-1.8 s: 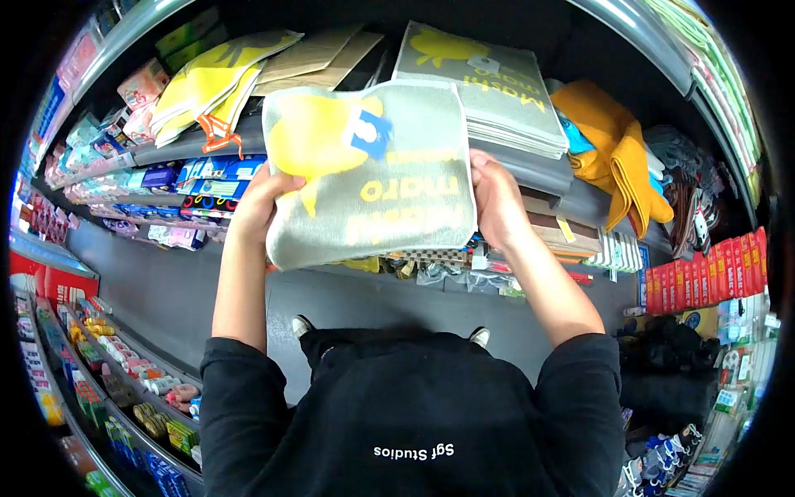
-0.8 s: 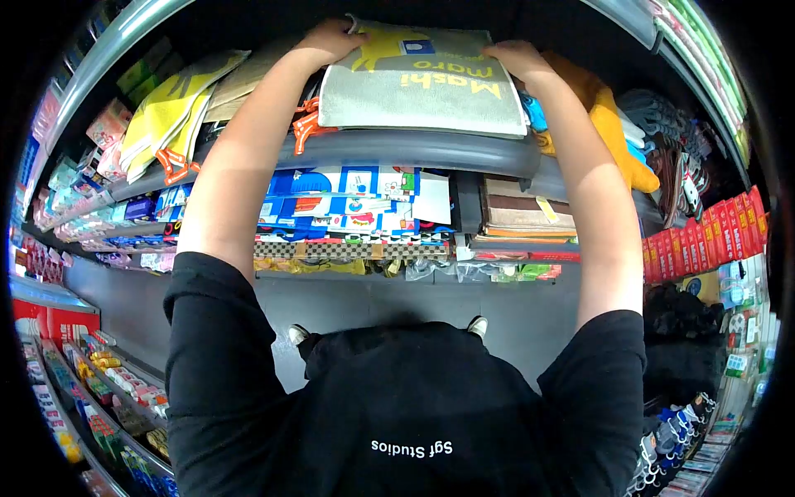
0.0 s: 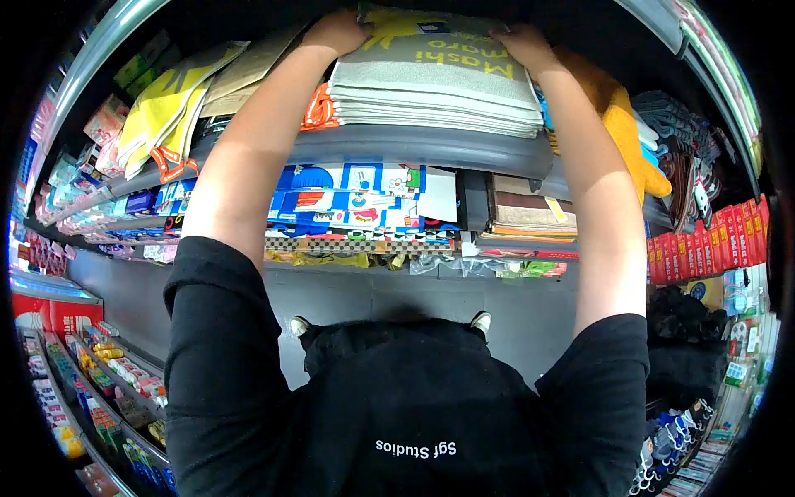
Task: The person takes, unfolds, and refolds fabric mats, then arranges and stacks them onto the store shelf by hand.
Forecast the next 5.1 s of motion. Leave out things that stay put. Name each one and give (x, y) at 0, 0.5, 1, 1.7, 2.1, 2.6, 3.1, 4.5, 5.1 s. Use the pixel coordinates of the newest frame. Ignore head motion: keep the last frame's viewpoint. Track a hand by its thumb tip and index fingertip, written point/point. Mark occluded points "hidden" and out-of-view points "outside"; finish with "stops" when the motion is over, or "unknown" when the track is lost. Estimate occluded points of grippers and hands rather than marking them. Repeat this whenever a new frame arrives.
grey and yellow Mashimaro mat: (171, 89) (171, 89) (171, 89) (171, 89) (171, 89) (171, 89) (171, 96) (424, 81) (443, 43)
left hand: (369, 27)/(360, 10) (349, 69)/(343, 55) (349, 77)/(343, 75) (343, 77)/(329, 86) (336, 79)/(323, 89) (157, 134)/(161, 130) (126, 151)/(121, 148) (330, 64)/(325, 58) outside
right hand: (491, 32)/(499, 30) (522, 87)/(523, 72) (523, 93)/(521, 89) (506, 119)/(509, 84) (504, 119)/(508, 84) (409, 103)/(404, 77) (310, 135)/(290, 108) (495, 40)/(494, 45) (532, 13)/outside

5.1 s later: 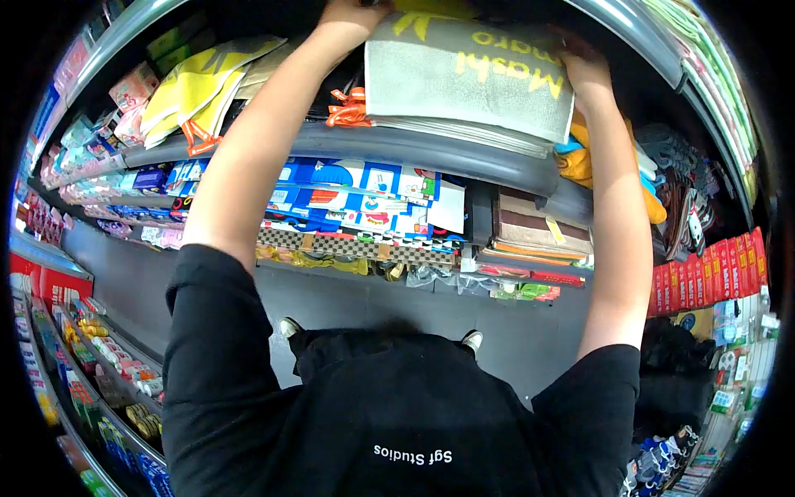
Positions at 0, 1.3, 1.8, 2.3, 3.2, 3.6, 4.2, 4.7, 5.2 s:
grey and yellow Mashimaro mat: (204, 75) (204, 75) (204, 75) (204, 75) (204, 75) (204, 75) (195, 81) (204, 77) (349, 48)
left hand: (385, 4)/outside (376, 96)/(393, 66) (357, 60)/(359, 66) (402, 58)/(386, 53) (368, 59)/(362, 56) (223, 67)/(220, 65) (159, 125)/(156, 135) (154, 92)/(152, 109) (433, 13)/(436, 14)
right hand: (553, 45)/(549, 30) (536, 99)/(535, 90) (530, 89)/(528, 79) (525, 73)/(521, 61) (537, 74)/(534, 66) (486, 71)/(484, 65) (454, 98)/(455, 93) (478, 115)/(478, 110) (497, 103)/(493, 104)

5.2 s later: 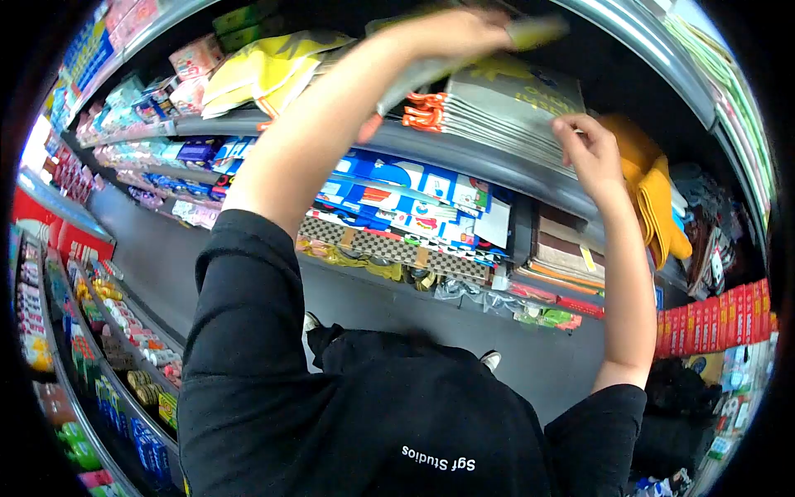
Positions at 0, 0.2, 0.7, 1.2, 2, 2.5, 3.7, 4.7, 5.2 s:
grey and yellow Mashimaro mat: (447, 56) (509, 121) (504, 106) (506, 100) (533, 92) (537, 96) (528, 92) stops
grey and yellow Mashimaro mat: (267, 65) (267, 65) (267, 65) (267, 65) (267, 65) (267, 65) (267, 65) (281, 58) (453, 42)
left hand: (518, 39)/(515, 39) (535, 108)/(524, 102) (436, 68)/(430, 63) (445, 64)/(454, 46) (469, 81)/(468, 72) (462, 86)/(459, 80) (442, 77)/(433, 68) (245, 52)/(248, 56) (508, 41)/(497, 39)
right hand: (559, 128)/(554, 129) (604, 128)/(592, 128) (576, 109)/(576, 111) (571, 107)/(561, 89) (583, 126)/(585, 116) (587, 134)/(586, 127) (578, 140)/(592, 138) (575, 235)/(580, 225) (592, 230)/(593, 225)

